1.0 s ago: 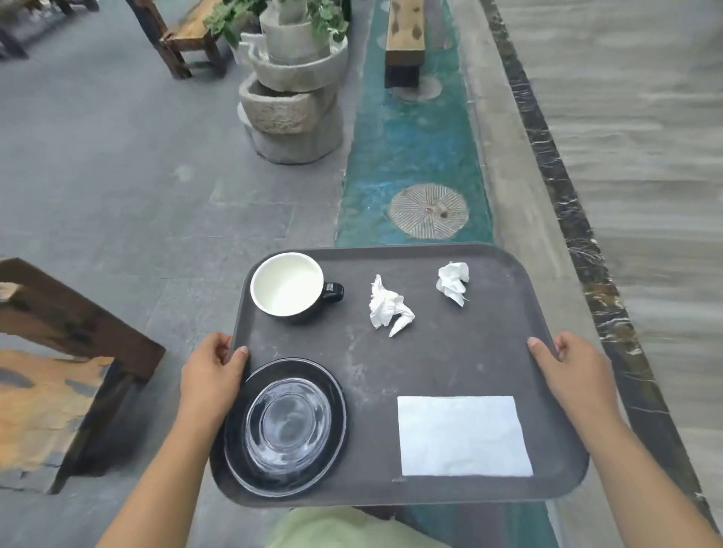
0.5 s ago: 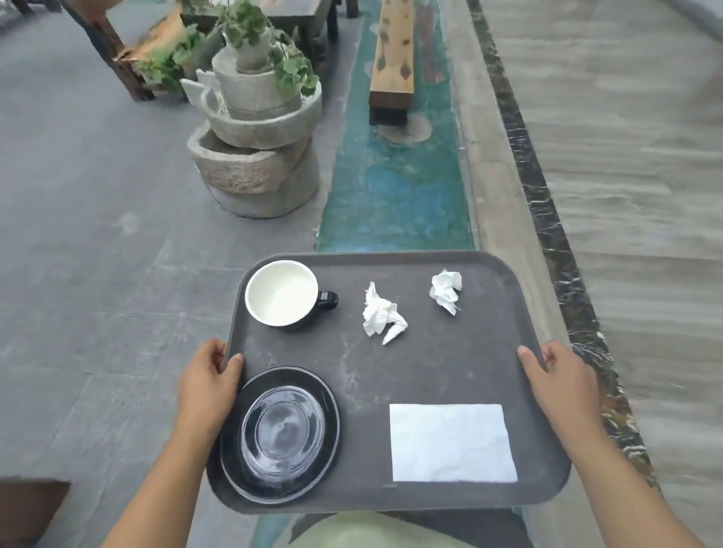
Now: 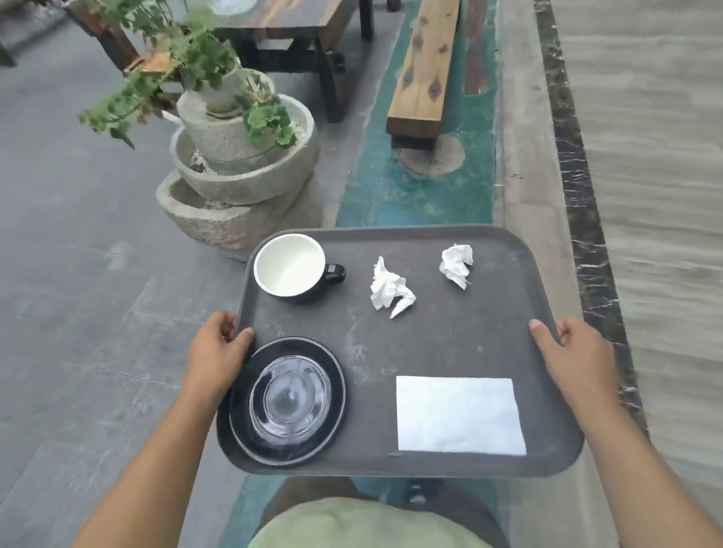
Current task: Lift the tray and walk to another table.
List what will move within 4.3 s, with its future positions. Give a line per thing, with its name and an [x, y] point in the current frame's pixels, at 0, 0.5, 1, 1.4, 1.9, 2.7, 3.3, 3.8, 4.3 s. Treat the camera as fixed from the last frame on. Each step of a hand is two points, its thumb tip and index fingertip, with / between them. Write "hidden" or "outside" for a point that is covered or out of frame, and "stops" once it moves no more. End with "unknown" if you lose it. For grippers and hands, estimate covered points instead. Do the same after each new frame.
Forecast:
dark serving tray with dishes and napkins: [399, 347] [411, 142] [390, 52] [365, 6] outside outside [310, 3] stops
left hand: [250, 331]/[240, 334] [316, 149]/[314, 143] [321, 58]/[317, 54] [308, 17]/[305, 16] outside [293, 1]/outside [296, 21]/[297, 20] stops
right hand: [537, 322]/[566, 351] [498, 124]/[515, 129] [450, 33]/[462, 38] outside outside outside outside outside outside

